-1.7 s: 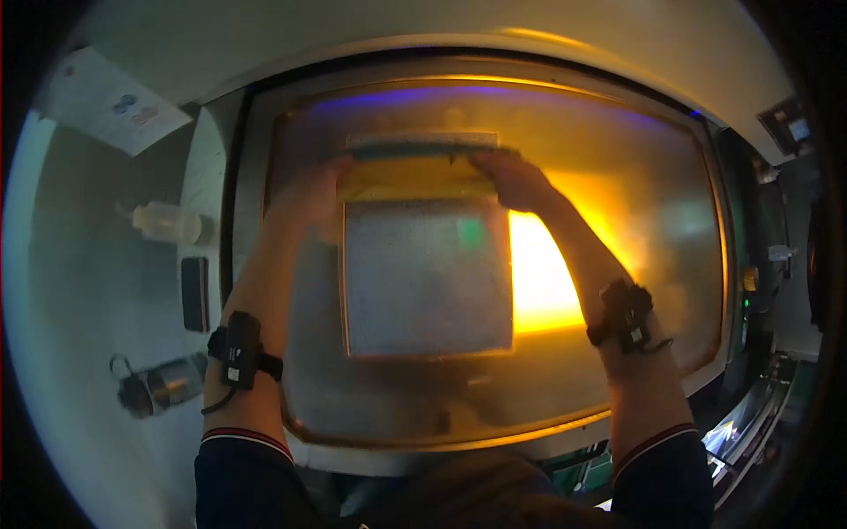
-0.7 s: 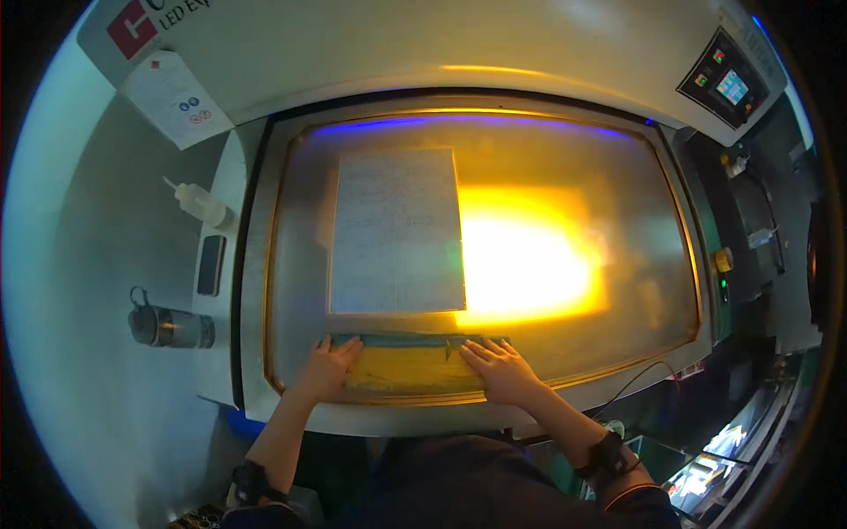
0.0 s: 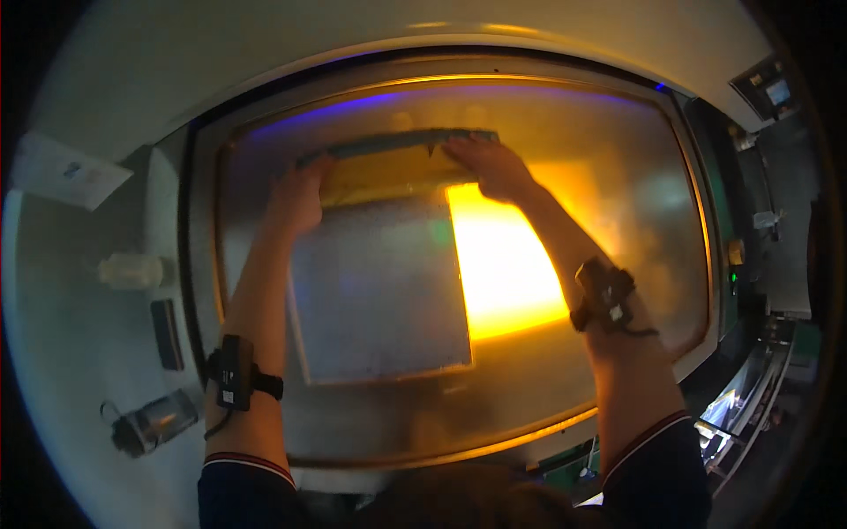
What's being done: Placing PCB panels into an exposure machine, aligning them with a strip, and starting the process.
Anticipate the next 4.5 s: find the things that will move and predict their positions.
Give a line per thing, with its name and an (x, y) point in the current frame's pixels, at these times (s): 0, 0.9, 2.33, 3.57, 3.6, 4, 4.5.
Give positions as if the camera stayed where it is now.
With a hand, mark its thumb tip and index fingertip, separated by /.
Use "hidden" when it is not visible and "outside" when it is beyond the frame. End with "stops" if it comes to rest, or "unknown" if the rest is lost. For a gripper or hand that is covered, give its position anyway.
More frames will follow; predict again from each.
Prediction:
yellow squeegee strip: (390, 168) (436, 421) (489, 399) (405, 324) (411, 300) (437, 143) (534, 389)
left hand: (311, 194)/(326, 157) (367, 424)/(371, 398) (417, 462)/(435, 417) (356, 365)/(364, 331) (361, 336)/(369, 301) (367, 199)/(370, 172) (457, 414)/(472, 381)
right hand: (481, 172)/(446, 148) (507, 403)/(489, 389) (708, 303)/(721, 288) (582, 442)/(604, 424) (573, 449)/(598, 432) (565, 465)/(598, 449) (563, 402)/(563, 378)

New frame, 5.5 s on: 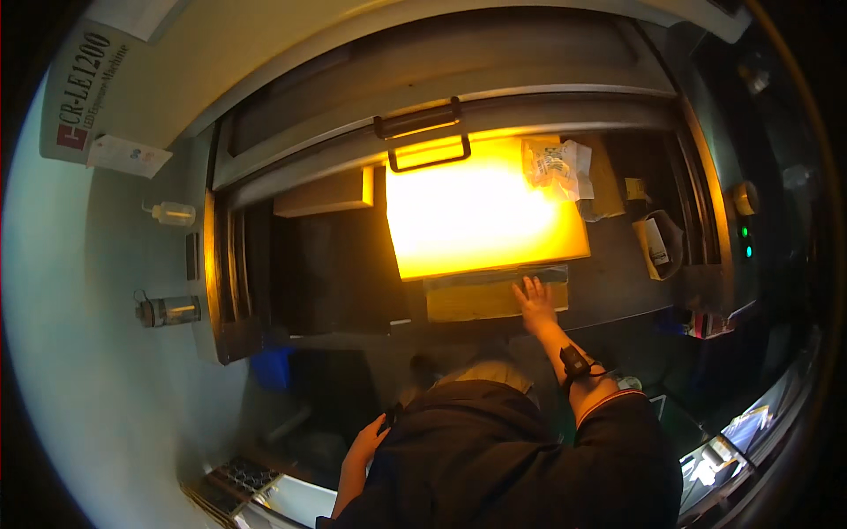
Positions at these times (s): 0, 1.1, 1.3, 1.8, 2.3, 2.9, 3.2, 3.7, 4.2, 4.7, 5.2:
plain grey PCB panel: hidden (381, 251) (381, 251) (381, 251) (440, 259) (437, 321) (478, 491) outside outside stops
green PCB panel: hidden (260, 286) (260, 286) (260, 286) (260, 286) (325, 243) (315, 228) (433, 406) outside outside outside
exposure frame lid with black handle: (443, 138) (381, 247) (339, 275) (156, 429) (186, 261) hidden hidden hidden hidden hidden hidden
left hand: (388, 427)/(382, 413) (299, 372)/(300, 338) (236, 369)/(227, 322) (118, 362)/(127, 303) (110, 356)/(115, 286) (303, 267)/(271, 244) (288, 243)/(278, 228) (394, 386)/(397, 357) (473, 514)/(491, 509) (413, 473)/(425, 472) (383, 443)/(397, 439)
right hand: (524, 304)/(514, 283) (405, 392)/(439, 394) (379, 416)/(397, 426) (496, 267)/(516, 248) (516, 269)/(571, 256) (491, 369)/(494, 375) (474, 491)/(477, 483) outside outside (355, 521)/(357, 515) (355, 485)/(358, 479)

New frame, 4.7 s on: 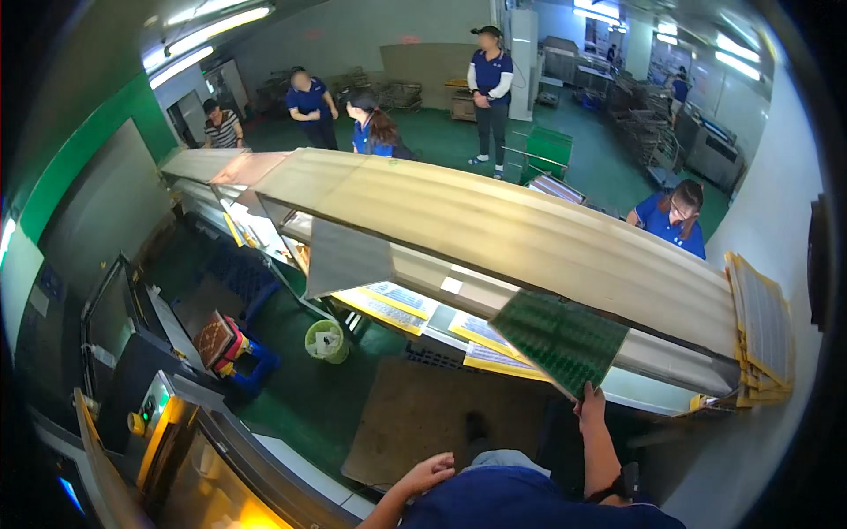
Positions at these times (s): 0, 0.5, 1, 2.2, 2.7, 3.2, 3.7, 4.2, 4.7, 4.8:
black-and-white patterned PCB panel: hidden hidden hidden hidden hidden (683, 240) (632, 277) (413, 426) outside outside
left hand: (450, 468)/(451, 452) outside/(422, 521) (465, 509)/(465, 501) (438, 505)/(442, 495) (444, 498)/(450, 491) (452, 494)/(447, 495) (480, 371)/(482, 358) (410, 514)/(404, 501) outside outside
right hand: (588, 383)/(584, 387) (522, 479)/(521, 477) (562, 462)/(558, 460) (536, 484)/(535, 484) (532, 473)/(533, 472) (608, 380)/(615, 359) (597, 362)/(591, 348) (516, 429)/(493, 425) (423, 516)/(388, 523) outside

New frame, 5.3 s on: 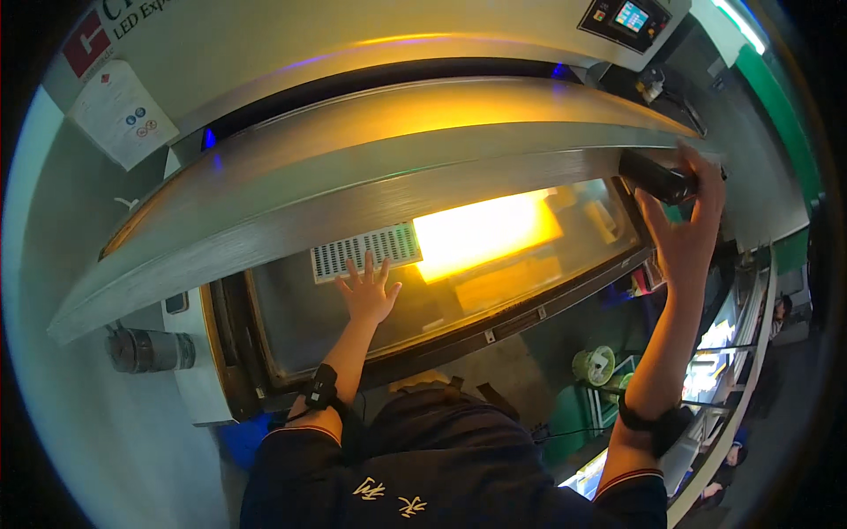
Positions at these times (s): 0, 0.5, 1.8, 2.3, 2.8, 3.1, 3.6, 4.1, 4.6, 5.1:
yellow squeegee strip: hidden hidden hidden hidden (571, 354) (630, 360) (518, 333) (388, 252) (337, 123) (421, 300)
black-and-white patterned PCB panel: (364, 249) (353, 207) stops
exposure frame lid with black handle: (390, 145) (435, 220) (444, 205) (431, 224) (436, 206) (421, 199) (428, 229) stops
left hand: (397, 286)/(386, 260) (496, 390)/(499, 362) (481, 332)/(469, 307) (478, 335)/(466, 309) (474, 331)/(460, 307) (472, 327)/(455, 301) (438, 378)/(429, 338) (333, 291)/(337, 256) (292, 156)/(298, 137) (360, 350)/(366, 321)
right hand: (651, 201)/(679, 166) (569, 332)/(580, 325) (540, 365)/(540, 351) (528, 316)/(528, 303) (585, 391)/(582, 383) (632, 405)/(632, 396) (551, 315)/(539, 306) (441, 253)/(421, 236) (387, 138)/(364, 121) (467, 314)/(443, 295)

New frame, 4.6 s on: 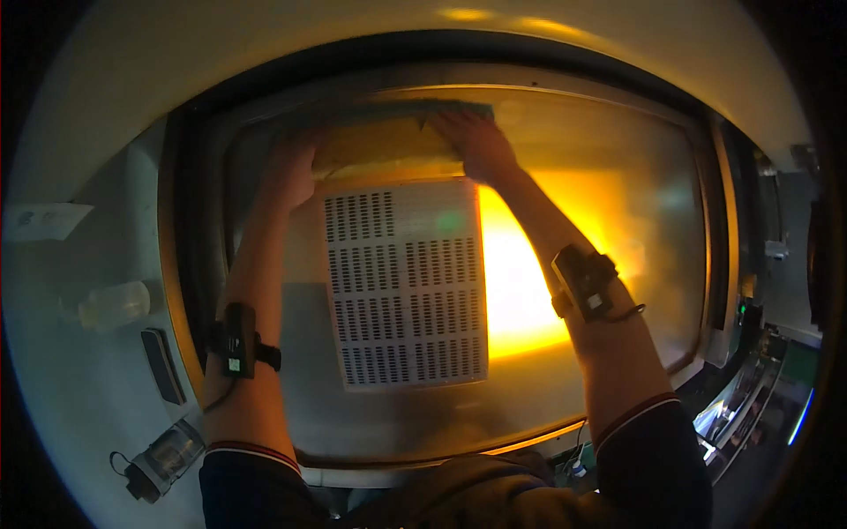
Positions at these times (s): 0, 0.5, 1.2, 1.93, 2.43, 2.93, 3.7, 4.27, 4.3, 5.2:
yellow squeegee strip: (390, 136) (407, 399) (409, 370) (430, 356) (418, 111) (432, 353) (475, 325) (451, 306) stops
plain grey PCB panel: hidden hidden hidden hidden hidden hidden hidden (399, 184) (399, 184) (405, 300)
exposure frame lid with black handle: hidden hidden hidden hidden hidden hidden (525, 88) (552, 189) (560, 197) outside
left hand: (309, 168)/(321, 134) (385, 454)/(396, 427) (402, 450)/(419, 422) (398, 406)/(411, 375) (345, 134)/(355, 111) (377, 395)/(392, 361) (441, 382)/(452, 354) (462, 351)/(488, 335) (462, 360)/(493, 347) outside
right hand: (467, 156)/(436, 121) (505, 440)/(489, 422) (722, 314)/(739, 311) (532, 375)/(518, 360) (502, 115)/(473, 87) (517, 373)/(501, 351) (555, 450)/(569, 427) (600, 439)/(610, 421) (603, 437)/(612, 418) (568, 446)/(559, 431)

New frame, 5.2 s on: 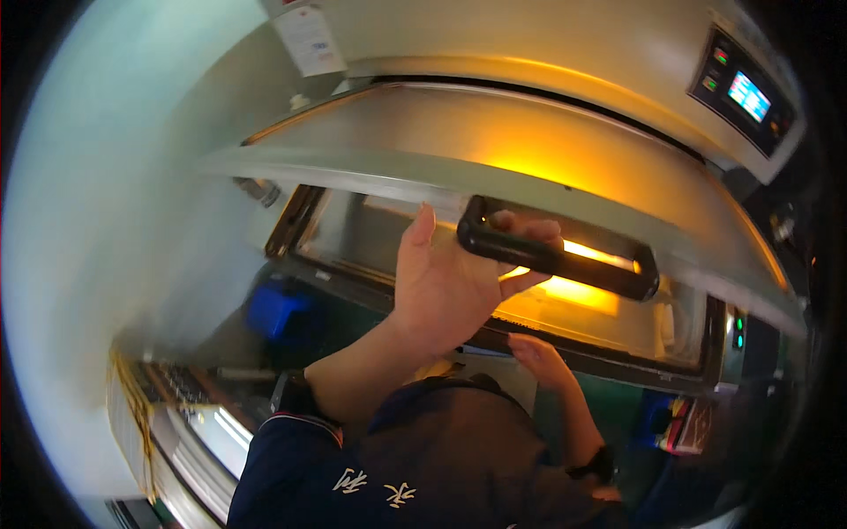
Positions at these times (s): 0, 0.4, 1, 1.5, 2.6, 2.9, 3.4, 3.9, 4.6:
plain grey PCB panel: (441, 155) (433, 173) (437, 230) outside outside stops
exposure frame lid with black handle: (529, 165) (309, 150) stops
left hand: (410, 195)/(518, 207) (406, 204)/(406, 190) (362, 289)/(372, 253) (370, 292)/(382, 258) (357, 309)/(380, 280) (358, 308)/(381, 292) (361, 299)/(381, 288) stops
right hand: (515, 354)/(511, 338) (445, 244)/(466, 232) (445, 279)/(450, 284) (352, 491)/(358, 488) (306, 378)/(318, 376) (305, 366)/(322, 367) (294, 401)/(305, 403) (297, 409)/(308, 410) (318, 414)/(328, 415)

